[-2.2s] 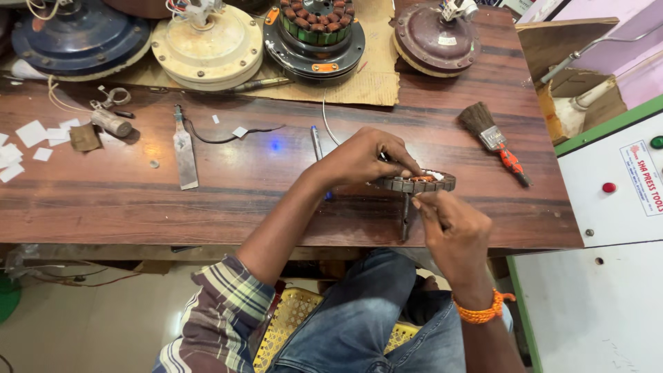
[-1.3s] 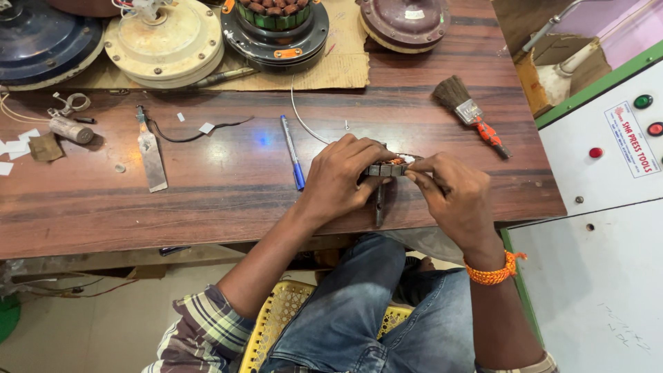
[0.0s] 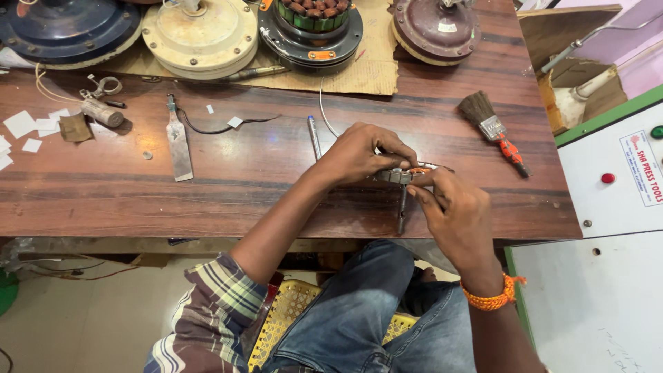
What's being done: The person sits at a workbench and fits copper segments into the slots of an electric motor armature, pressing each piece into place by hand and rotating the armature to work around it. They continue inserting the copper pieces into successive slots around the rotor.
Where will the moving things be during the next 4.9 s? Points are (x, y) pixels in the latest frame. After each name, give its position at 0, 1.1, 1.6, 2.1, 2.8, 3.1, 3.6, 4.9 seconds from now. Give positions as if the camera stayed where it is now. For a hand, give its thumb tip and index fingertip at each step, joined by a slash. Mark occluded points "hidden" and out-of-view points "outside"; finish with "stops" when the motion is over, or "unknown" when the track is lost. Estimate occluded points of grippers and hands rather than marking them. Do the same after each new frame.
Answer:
slotted metal motor armature with shaft: (408, 176) (431, 177) (425, 174) (427, 175) (420, 174) (416, 173) (426, 175) (424, 162)
left hand: (404, 168)/(414, 156) (422, 191)/(428, 166) (422, 187)/(426, 165) (435, 160)/(427, 148) (430, 169)/(445, 141) (422, 164)/(428, 155) (426, 164)/(431, 156) (409, 176)/(422, 164)
right hand: (411, 188)/(421, 183) (456, 173)/(466, 170) (438, 146)/(444, 141) (441, 146)/(450, 146) (444, 156)/(445, 158) (442, 175)/(443, 177) (416, 213)/(418, 212) (457, 177)/(473, 173)

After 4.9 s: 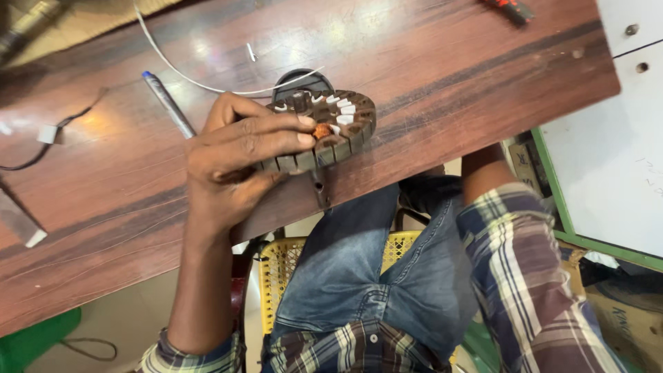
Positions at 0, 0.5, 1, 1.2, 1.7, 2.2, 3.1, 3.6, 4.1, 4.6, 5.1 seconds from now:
slotted metal motor armature with shaft: (309, 133) (334, 114) (332, 138) (336, 126) (338, 118) (343, 120) (342, 128) (353, 105) (338, 110) (344, 125) (344, 125)
left hand: (296, 163)/(299, 145) (309, 148)/(332, 116) (335, 181)/(330, 118) (342, 152)/(337, 108) (334, 135)/(330, 102) (338, 136)/(336, 107) (340, 145)/(333, 115) (345, 80)/(355, 63) (333, 101)/(342, 81) (347, 140)/(345, 103) (352, 147)/(341, 104)
right hand: (428, 56)/(451, 40) (427, 52)/(444, 39) (417, 78)/(433, 62) (421, 143)/(425, 129) (339, 146)/(348, 135) (390, 124)/(398, 117) (360, 47)/(368, 37) (351, 54)/(364, 46) (352, 137)/(361, 126) (419, 134)/(424, 131) (378, 95)/(386, 91)

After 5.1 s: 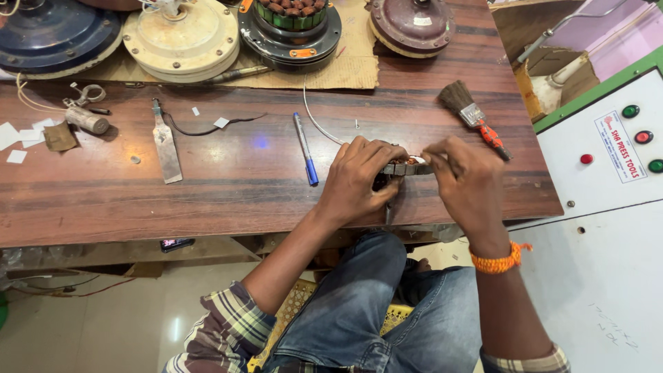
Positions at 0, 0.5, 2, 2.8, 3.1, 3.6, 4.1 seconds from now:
left hand: (397, 186)/(402, 153) (405, 154)/(409, 148) (404, 183)/(410, 148) (407, 167)/(396, 131) (404, 154)/(406, 146) (388, 159)/(400, 149) (391, 157)/(400, 152)
right hand: (427, 154)/(432, 153) (409, 138)/(416, 133) (423, 195)/(424, 189) (413, 144)/(420, 140) (410, 137)/(423, 133) (405, 188)/(411, 182) (403, 196)/(403, 187)

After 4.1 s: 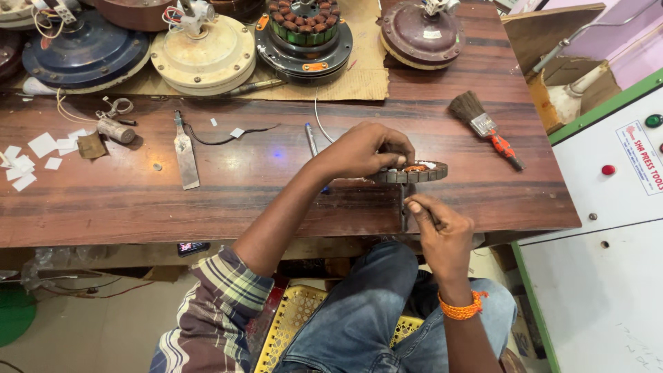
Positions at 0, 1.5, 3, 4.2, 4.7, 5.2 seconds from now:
left hand: (401, 166)/(410, 161) (407, 189)/(412, 160) (401, 168)/(410, 161) (404, 192)/(405, 163) (418, 165)/(401, 158) (396, 169)/(405, 160)
right hand: (412, 204)/(413, 195) (442, 211)/(432, 202) (423, 166)/(427, 161) (439, 180)/(443, 173) (417, 147)/(427, 140) (414, 183)/(417, 173)

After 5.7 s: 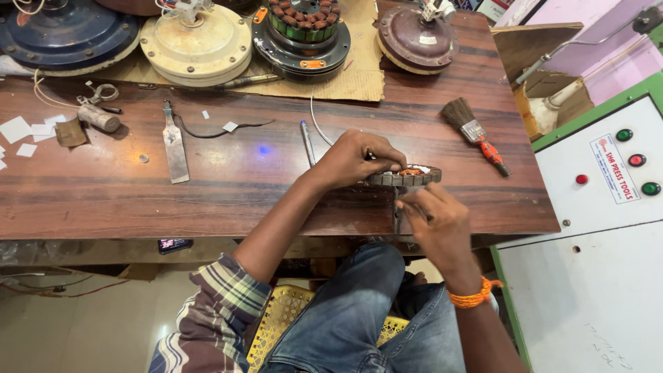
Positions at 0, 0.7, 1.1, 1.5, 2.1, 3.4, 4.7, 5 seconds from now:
left hand: (397, 170)/(406, 160) (395, 194)/(404, 171) (398, 193)/(407, 170) (415, 164)/(410, 155) (394, 169)/(403, 161) (393, 192)/(395, 169) (392, 169)/(403, 159) (388, 169)/(399, 159)
right hand: (399, 202)/(406, 199) (433, 189)/(443, 188) (427, 159)/(437, 156) (411, 148)/(421, 142) (407, 194)/(415, 189) (429, 161)/(437, 162) (401, 189)/(408, 181) (398, 198)/(405, 193)

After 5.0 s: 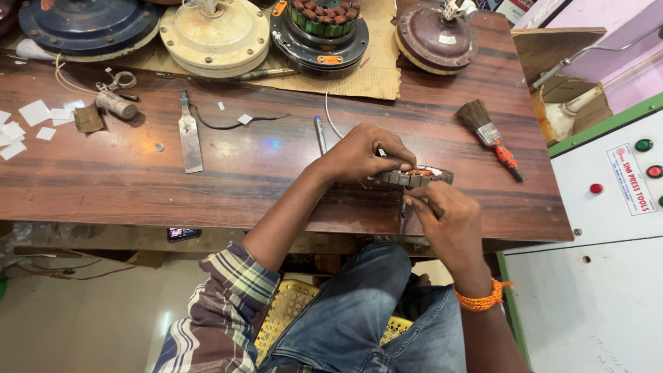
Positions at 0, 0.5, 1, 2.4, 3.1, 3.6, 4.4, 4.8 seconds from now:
slotted metal motor armature with shaft: (411, 177) (414, 172) (405, 186) (402, 185) (397, 186) (408, 186) stops
left hand: (400, 170)/(412, 159) (408, 185)/(420, 159) (397, 198)/(412, 174) (407, 184)/(398, 159) (395, 178)/(406, 169) (403, 205)/(414, 173) (402, 199)/(406, 178) (422, 173)/(409, 152)
right hand: (409, 199)/(416, 195) (423, 200)/(429, 194) (433, 196)/(440, 189) (407, 159)/(413, 151) (404, 194)/(412, 185) (417, 220)/(422, 218) (437, 162)/(441, 157) (416, 155)/(425, 149)

